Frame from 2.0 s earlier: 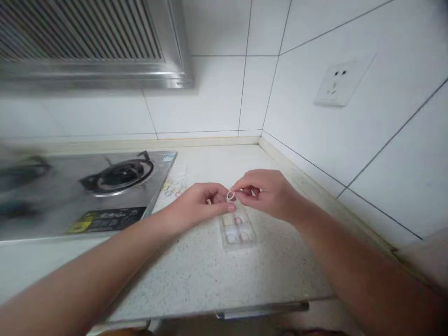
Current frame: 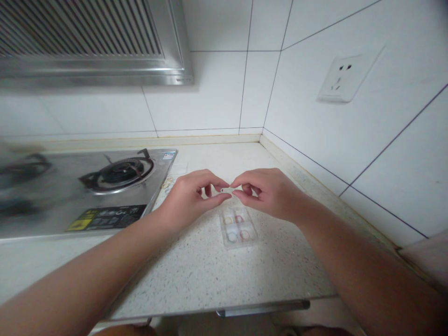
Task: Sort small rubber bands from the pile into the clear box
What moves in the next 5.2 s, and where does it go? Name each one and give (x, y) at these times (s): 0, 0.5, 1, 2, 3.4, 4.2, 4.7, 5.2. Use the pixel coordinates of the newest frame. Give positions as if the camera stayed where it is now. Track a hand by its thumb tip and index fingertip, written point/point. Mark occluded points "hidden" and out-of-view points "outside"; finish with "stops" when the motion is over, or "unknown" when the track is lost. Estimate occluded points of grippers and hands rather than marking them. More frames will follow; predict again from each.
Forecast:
pale green rubber band: (231, 189) (230, 188) (231, 188) (232, 188) (233, 187) (232, 236) stops
left hand: (228, 196)/(228, 190) (226, 195)/(225, 187) (225, 195)/(226, 190) (225, 194)/(226, 188) (228, 189)/(226, 197) (219, 190)/(222, 196) (220, 196)/(222, 202) (184, 165)/(179, 171)
right hand: (236, 194)/(233, 188) (238, 190)/(236, 189) (239, 190)/(236, 189) (239, 192)/(236, 186) (237, 188)/(238, 190) (238, 235)/(241, 239) (237, 218)/(240, 225) (245, 192)/(245, 196)

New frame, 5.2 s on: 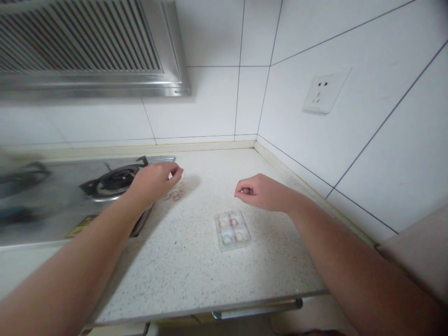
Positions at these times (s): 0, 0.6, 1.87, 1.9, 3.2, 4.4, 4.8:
yellow rubber band: hidden hidden (169, 186) (169, 186) (223, 197) stops
left hand: (181, 172)/(177, 177) (167, 186)/(167, 186) (166, 186)/(164, 187) (166, 185)/(164, 187) (222, 196)/(220, 202) stops
right hand: (239, 196)/(239, 200) (241, 197)/(242, 201) (240, 199)/(242, 203) (240, 199)/(242, 203) (225, 200)/(228, 201) (226, 199)/(230, 202) (228, 198)/(235, 201)

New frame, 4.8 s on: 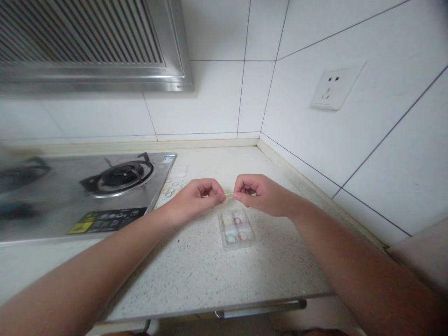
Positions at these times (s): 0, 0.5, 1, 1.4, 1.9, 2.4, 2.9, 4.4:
right hand: (233, 197)/(239, 199) (237, 199)/(245, 200) (232, 197)/(238, 200) (232, 193)/(233, 195) (234, 193)/(233, 192) (234, 196)/(231, 192) (235, 196)/(231, 190) (234, 197)/(236, 201)

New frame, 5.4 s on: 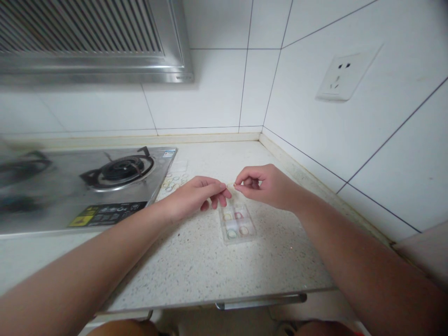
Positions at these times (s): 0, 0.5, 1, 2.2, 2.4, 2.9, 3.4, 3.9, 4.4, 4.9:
yellow rubber band: (232, 189) (230, 190) (229, 194) (228, 210) (228, 215) stops
left hand: (227, 185)/(231, 199) (229, 184)/(230, 201) (230, 190)/(227, 204) (227, 208)/(226, 210) (228, 212)/(229, 216) (227, 213)/(226, 218) (224, 217)/(228, 221) (224, 218)/(222, 221) (224, 216)/(215, 220) (225, 218)/(220, 222)
right hand: (237, 189)/(238, 189) (238, 194)/(237, 195) (237, 194)/(236, 194) (240, 190)/(240, 191) (240, 191)/(240, 193) (239, 192)/(241, 194) (239, 193)/(241, 195) (239, 193)/(241, 195) stops

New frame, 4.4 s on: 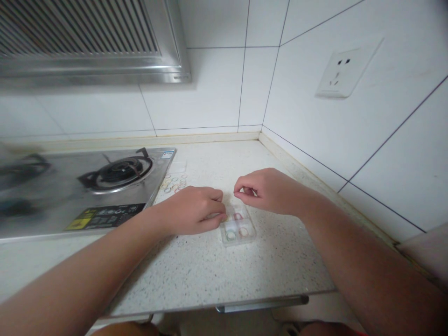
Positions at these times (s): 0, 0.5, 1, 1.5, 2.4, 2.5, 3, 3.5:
pale pink rubber band: (177, 190) (177, 190) (177, 190) (177, 190) (179, 186) (179, 186) (212, 183) (237, 177)
left hand: (222, 218)/(214, 221) (224, 220)/(219, 223) (225, 211)/(222, 218) (188, 170)/(185, 174) (181, 184)/(180, 186) (181, 184)/(180, 185) (210, 180)/(209, 183) (229, 177)/(227, 186)
right hand: (238, 195)/(241, 198) (238, 196)/(241, 199) (239, 195)/(241, 198) (244, 186)/(243, 188) (245, 186)/(245, 190) (246, 187)/(245, 190) (239, 184)/(237, 186) (236, 179)/(239, 182)

